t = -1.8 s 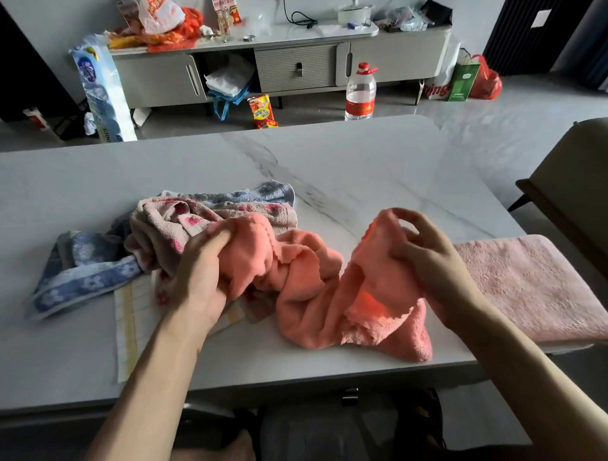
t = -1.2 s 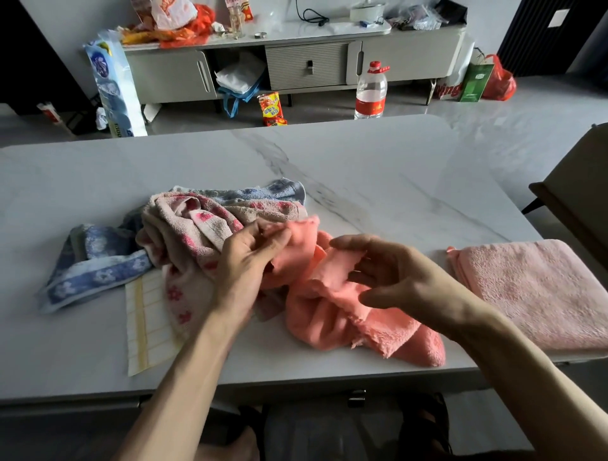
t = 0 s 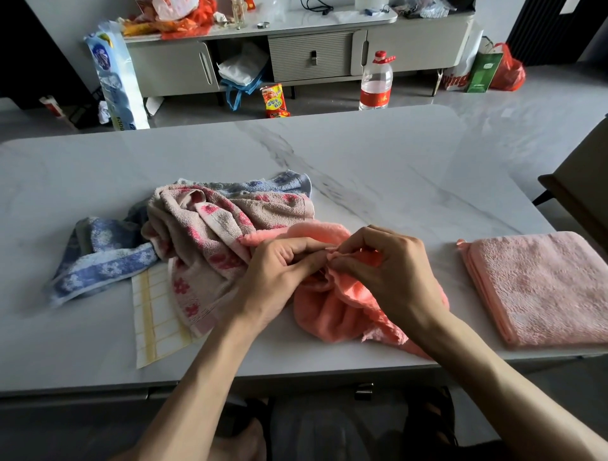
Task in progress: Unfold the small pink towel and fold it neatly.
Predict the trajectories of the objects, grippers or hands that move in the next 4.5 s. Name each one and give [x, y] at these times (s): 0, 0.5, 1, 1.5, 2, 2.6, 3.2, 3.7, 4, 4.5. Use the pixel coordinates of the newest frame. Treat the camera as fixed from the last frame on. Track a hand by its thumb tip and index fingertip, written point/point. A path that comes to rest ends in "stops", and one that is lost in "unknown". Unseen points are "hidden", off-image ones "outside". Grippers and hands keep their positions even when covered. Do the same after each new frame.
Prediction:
small coral-pink towel: [342, 297] [342, 299] [341, 300] [358, 304] [271, 330] [265, 229] [317, 228] [317, 155] [343, 142] [363, 315]
left hand: [329, 255]/[340, 251] [338, 278]/[340, 261] [332, 279]/[334, 267] [311, 228]/[315, 213] outside outside outside outside outside outside
right hand: [331, 262]/[340, 259] [328, 262]/[343, 242] [328, 262]/[339, 264] [318, 233]/[335, 216] [418, 336]/[437, 325] outside outside outside outside outside

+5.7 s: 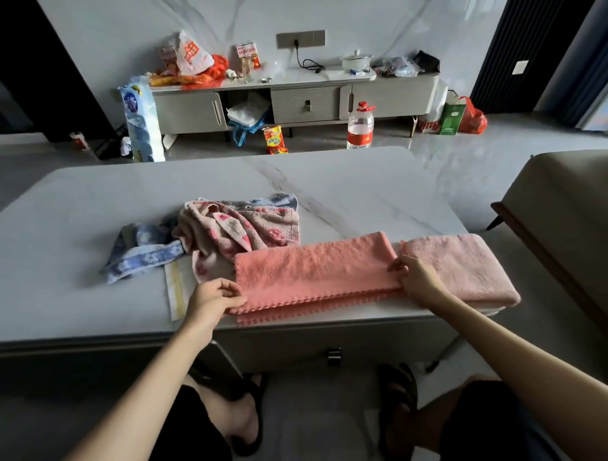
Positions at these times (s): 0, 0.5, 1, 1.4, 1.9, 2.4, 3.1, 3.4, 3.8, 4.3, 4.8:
small coral-pink towel: [318, 276] [312, 278] [319, 282] [323, 280] [325, 279] [295, 278] [267, 285] [268, 285] [276, 287] [284, 288] [295, 247]
left hand: [245, 306]/[240, 296] [252, 286]/[250, 281] [296, 265]/[278, 242] [308, 273]/[288, 235] [325, 299]/[306, 242] [274, 252]/[272, 241] [242, 248]/[239, 244] [244, 255]/[241, 235] [263, 268]/[249, 247] [265, 252]/[253, 251] [283, 229]/[268, 216]
right hand: [405, 278]/[389, 273] [386, 272]/[372, 248] [346, 248]/[359, 232] [378, 247]/[386, 230] [372, 247]/[381, 248] [289, 226]/[298, 214] [263, 264]/[264, 244] [266, 276]/[273, 247] [273, 272]/[290, 242] [294, 248]/[308, 241] [321, 224]/[319, 214]

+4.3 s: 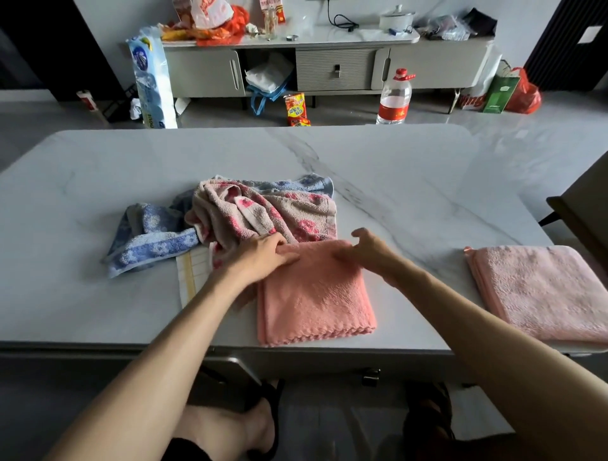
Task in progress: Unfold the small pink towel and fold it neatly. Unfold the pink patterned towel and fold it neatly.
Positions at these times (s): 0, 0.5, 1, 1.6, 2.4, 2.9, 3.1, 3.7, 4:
small coral-pink towel: [315, 293] [341, 253] [386, 273] [383, 263] [535, 266] [520, 277] [519, 285] [543, 278] [543, 278]
pink patterned towel: [258, 214] [258, 214] [258, 214] [258, 214] [258, 214] [258, 214] [258, 214] [258, 214] [272, 232]
left hand: [299, 253]/[282, 248] [335, 234]/[315, 215] [374, 271]/[355, 274] [374, 250]/[359, 256] [549, 257]/[492, 227] [526, 267]/[483, 229] [560, 277]/[517, 233] [450, 268]/[439, 249] [278, 241]/[269, 236]
right hand: [335, 249]/[350, 240] [392, 232]/[387, 217] [452, 293]/[435, 285] [412, 240]/[408, 244] outside [586, 255]/[595, 234] [559, 257]/[558, 231] [507, 255]/[497, 238] [372, 268]/[360, 264]

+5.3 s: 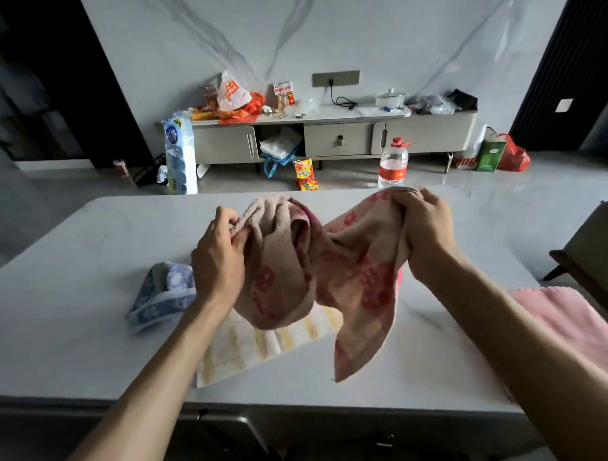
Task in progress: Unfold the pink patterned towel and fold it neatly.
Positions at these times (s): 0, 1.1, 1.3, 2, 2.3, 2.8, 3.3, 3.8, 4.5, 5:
pink patterned towel: [323, 266] [350, 329] [345, 320] [356, 327] [366, 337] [368, 348] [368, 349] [369, 349] [370, 342] [338, 321]
left hand: [246, 227]/[238, 227] [292, 303]/[290, 308] [282, 274]/[286, 277] [331, 280]/[336, 274] [346, 284]/[349, 281] [348, 293]/[351, 287] [347, 294]/[353, 287] [360, 304]/[354, 294] [354, 284]/[354, 271] [280, 155]/[285, 149]
right hand: [404, 199]/[398, 197] [379, 281]/[382, 290] [390, 276]/[385, 276] [371, 286]/[379, 283] [361, 313]/[355, 298] [356, 299]/[358, 297] [354, 298]/[360, 300] [353, 298]/[357, 291] [352, 278]/[358, 273] [426, 301]/[451, 313]

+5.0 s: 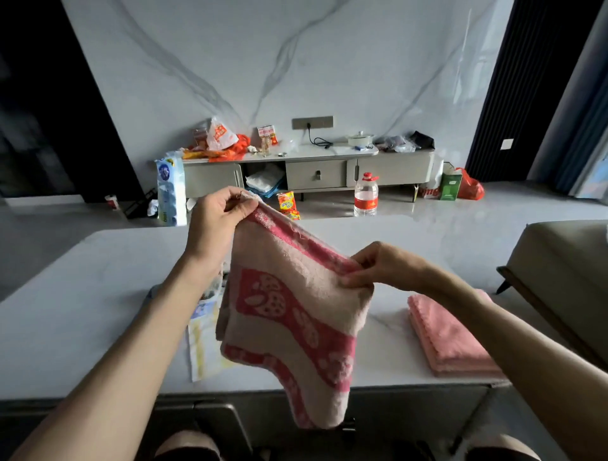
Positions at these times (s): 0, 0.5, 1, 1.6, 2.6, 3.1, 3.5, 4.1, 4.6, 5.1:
pink patterned towel: [295, 309] [289, 278] [293, 301] [276, 278] [307, 272] [308, 300] [315, 317] [312, 319] [312, 339] [312, 341]
left hand: [252, 202]/[254, 199] [200, 203]/[199, 202] [215, 200]/[214, 202] [194, 188]/[192, 189] [202, 200]/[202, 207] [194, 216]/[192, 221] [222, 232]/[228, 235] [250, 271]/[253, 273] [249, 362]/[249, 354] [252, 359]/[253, 353]
right hand: [341, 287]/[357, 294] [390, 243]/[388, 239] [401, 251]/[397, 251] [389, 267]/[381, 261] [404, 218]/[406, 220] [414, 221]/[416, 229] [384, 227]/[384, 230] [368, 262]/[366, 274] [382, 349]/[375, 343] [381, 347]/[376, 345]

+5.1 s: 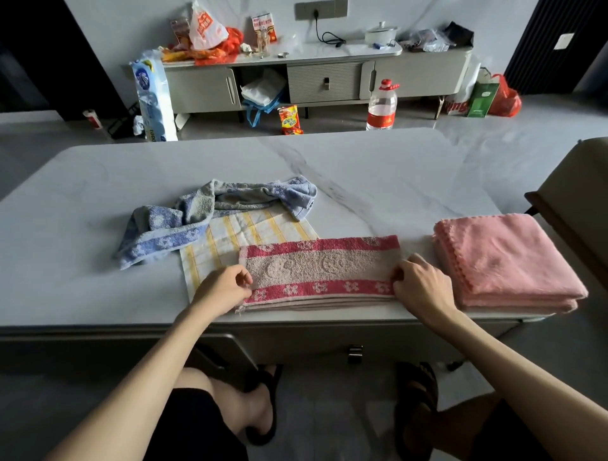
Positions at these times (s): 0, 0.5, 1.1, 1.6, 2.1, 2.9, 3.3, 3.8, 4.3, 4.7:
pink patterned towel: [320, 272] [322, 271] [312, 272] [310, 274] [326, 271] [283, 273] [271, 278] [275, 277] [280, 277] [318, 241]
left hand: [252, 289]/[252, 284] [288, 258]/[272, 237] [264, 256]/[254, 260] [251, 267]/[235, 249] [323, 298]/[313, 237] [245, 224]/[249, 248] [239, 247]/[234, 234] [267, 258]/[257, 244] [268, 255]/[254, 252] [303, 223]/[289, 209]
right hand: [401, 279]/[395, 277] [358, 253]/[371, 231] [366, 251]/[379, 233] [365, 251]/[379, 233] [383, 259]/[404, 262] [242, 269]/[255, 258] [271, 249]/[272, 243] [278, 266]/[286, 238] [300, 254]/[305, 250] [353, 223]/[352, 209]

